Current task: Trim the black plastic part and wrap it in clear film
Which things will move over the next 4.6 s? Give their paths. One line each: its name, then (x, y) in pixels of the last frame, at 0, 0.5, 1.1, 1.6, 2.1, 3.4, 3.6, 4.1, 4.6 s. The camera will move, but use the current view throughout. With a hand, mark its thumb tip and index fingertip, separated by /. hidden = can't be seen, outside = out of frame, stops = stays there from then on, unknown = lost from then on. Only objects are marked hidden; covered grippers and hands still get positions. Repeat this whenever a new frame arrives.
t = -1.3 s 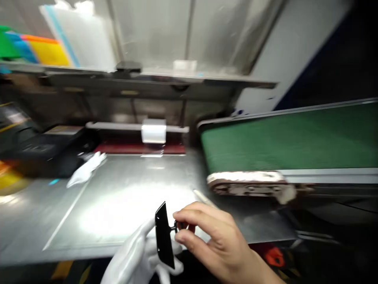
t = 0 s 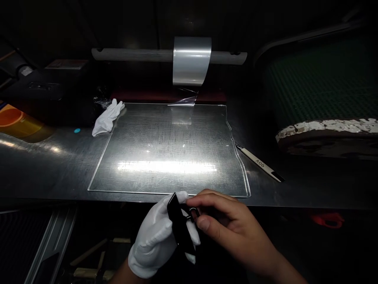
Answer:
black plastic part: (181, 225) (177, 226) (178, 205) (179, 197) (155, 201) (156, 241) (155, 220) (169, 222) (164, 219)
cream-handled trimming knife: (260, 163) (260, 163) (260, 163) (260, 163) (260, 163) (191, 210) (206, 201) (212, 206) (204, 206)
left hand: (170, 216)/(184, 194) (167, 219)/(183, 198) (188, 224)/(192, 200) (180, 203)/(189, 199) (167, 200)/(171, 202) (165, 225)/(175, 215) (161, 222)/(174, 232) (178, 225)/(191, 236) (175, 219)/(186, 241)
right hand: (196, 219)/(186, 204) (190, 217)/(182, 218) (198, 220)/(192, 214) (197, 214)/(190, 213) (244, 176)/(239, 163) (203, 215)/(181, 198) (213, 206)/(195, 187) (224, 208)/(202, 194) (219, 208)/(197, 194)

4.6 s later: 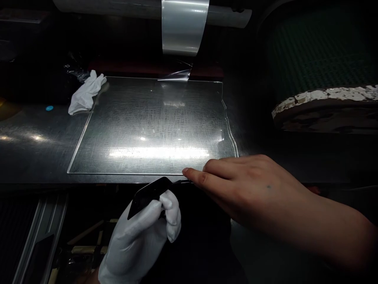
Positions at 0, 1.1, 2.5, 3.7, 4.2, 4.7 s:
black plastic part: (148, 196) (106, 208) (90, 211) hidden (128, 200) (157, 195)
cream-handled trimming knife: (194, 182) hidden (145, 221) (162, 203) (161, 222) (177, 223)
left hand: (161, 196)/(171, 217) (134, 197)/(124, 194) (114, 201)/(110, 191) unknown

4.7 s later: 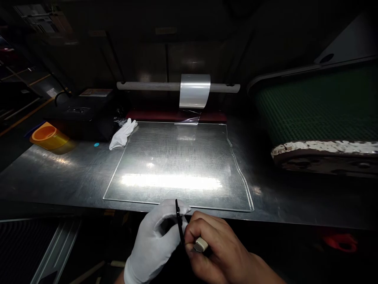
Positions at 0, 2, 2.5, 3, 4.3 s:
black plastic part: (180, 224) (156, 250) (160, 248) (157, 250) (166, 243)
cream-handled trimming knife: (201, 245) (196, 215) (197, 213) (199, 215) (198, 202)
left hand: (186, 221)/(186, 211) (174, 253)/(175, 235) (176, 249)/(174, 238) (173, 250)/(170, 237) (154, 236)/(176, 219)
right hand: (193, 249)/(192, 251) (209, 225)/(192, 212) (212, 228)/(197, 216) (212, 227)/(194, 215) (211, 213)/(195, 195)

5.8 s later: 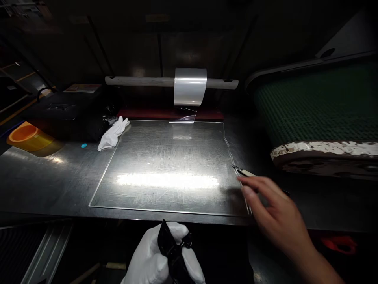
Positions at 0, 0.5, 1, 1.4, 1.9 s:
black plastic part: (173, 254) (182, 257) (190, 253) (187, 251) (187, 235)
left hand: (163, 260)/(180, 228) (174, 268)/(196, 227) (190, 260)/(201, 230) (184, 262)/(192, 218) (166, 229)/(192, 220)
right hand: (243, 191)/(235, 182) (200, 256)/(195, 250) (213, 250)/(205, 246) (211, 253)/(200, 241) (206, 251)/(197, 240)

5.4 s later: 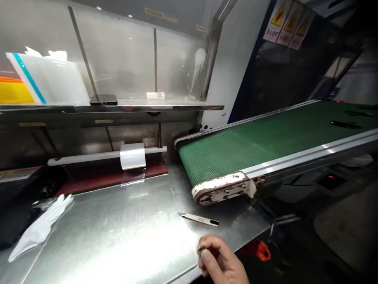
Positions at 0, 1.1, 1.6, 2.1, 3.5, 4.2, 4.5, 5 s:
cream-handled trimming knife: (200, 219) (200, 219) (171, 222) outside outside outside outside outside

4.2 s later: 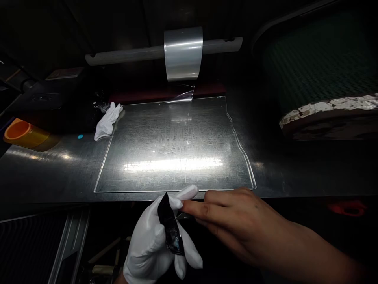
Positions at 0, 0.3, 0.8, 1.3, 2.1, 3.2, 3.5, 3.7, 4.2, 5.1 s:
black plastic part: (171, 226) (171, 228) (173, 229) (166, 222) (167, 221) hidden hidden (180, 224) (160, 219) (153, 208)
cream-handled trimming knife: (189, 216) (188, 220) (191, 229) (194, 219) (193, 216) (268, 162) (281, 166) stops
red air blow gun: (347, 207) (347, 207) (347, 207) (347, 207) (347, 207) (347, 207) (347, 207) (300, 218) (216, 236) (217, 220)
left hand: (166, 220)/(185, 189) (165, 226)/(185, 192) (167, 223)/(186, 196) (160, 215)/(182, 187) (159, 216)/(179, 188) unknown
right hand: (203, 221)/(178, 207) (203, 221)/(178, 211) (205, 230)/(178, 221) (205, 225)/(182, 208) (202, 221)/(182, 204) (291, 178)/(285, 167) (362, 221)/(336, 212) unknown

